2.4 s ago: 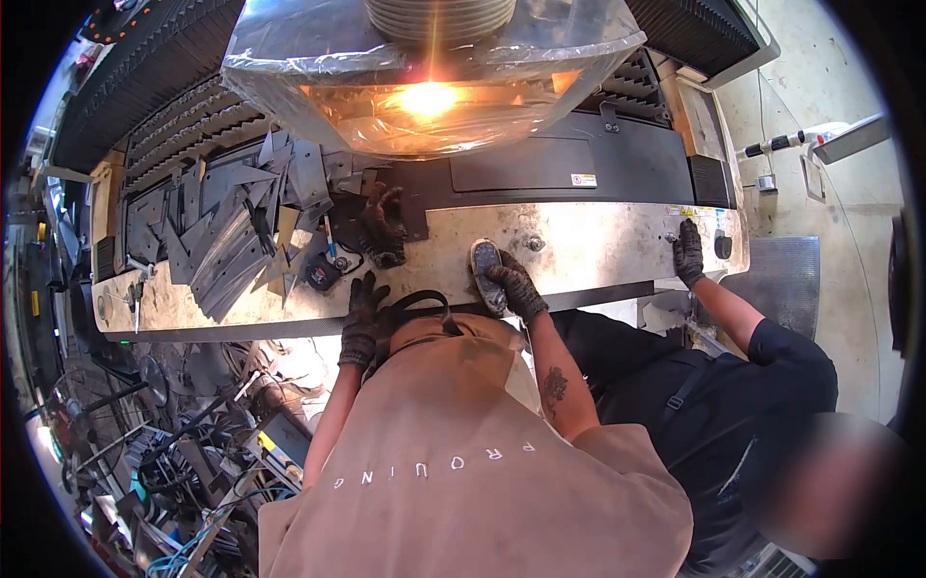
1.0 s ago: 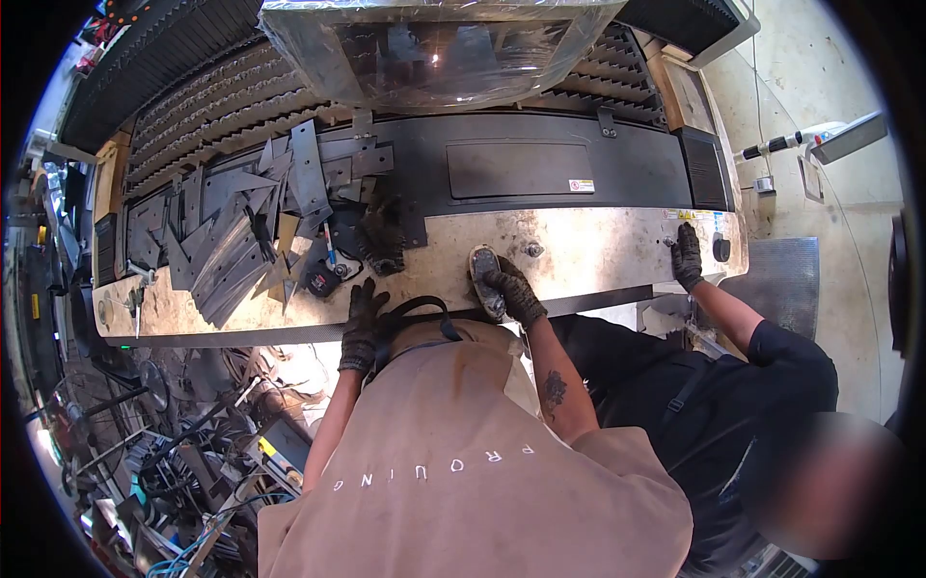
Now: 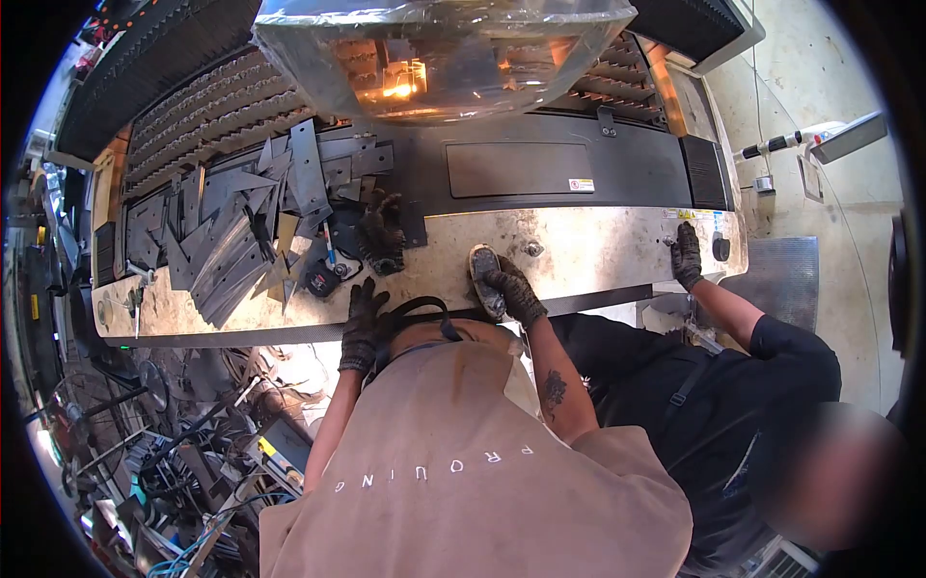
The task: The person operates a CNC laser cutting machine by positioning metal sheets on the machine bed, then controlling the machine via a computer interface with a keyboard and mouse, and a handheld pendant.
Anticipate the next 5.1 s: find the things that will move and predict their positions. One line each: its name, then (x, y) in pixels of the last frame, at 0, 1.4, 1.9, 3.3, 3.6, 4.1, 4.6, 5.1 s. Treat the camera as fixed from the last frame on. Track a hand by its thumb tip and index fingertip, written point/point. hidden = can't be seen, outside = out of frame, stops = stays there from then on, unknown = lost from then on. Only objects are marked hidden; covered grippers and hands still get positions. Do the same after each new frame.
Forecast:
handheld control pendant: (486, 280) (485, 280) (474, 266) (422, 275) (418, 271) (402, 267) (381, 290) (381, 288)
left hand: (388, 316)/(384, 295) (386, 317)/(385, 295) (380, 284)/(377, 266) (419, 272)/(409, 235) (418, 269)/(403, 233) (405, 263)/(390, 234) (382, 275)/(365, 264) unknown
right hand: (487, 276)/(482, 256) (487, 275)/(482, 255) (478, 275)/(470, 240) (412, 325)/(431, 230) (411, 322)/(429, 231) (416, 306)/(422, 235) (470, 243)/(466, 236) (473, 238)/(467, 242)

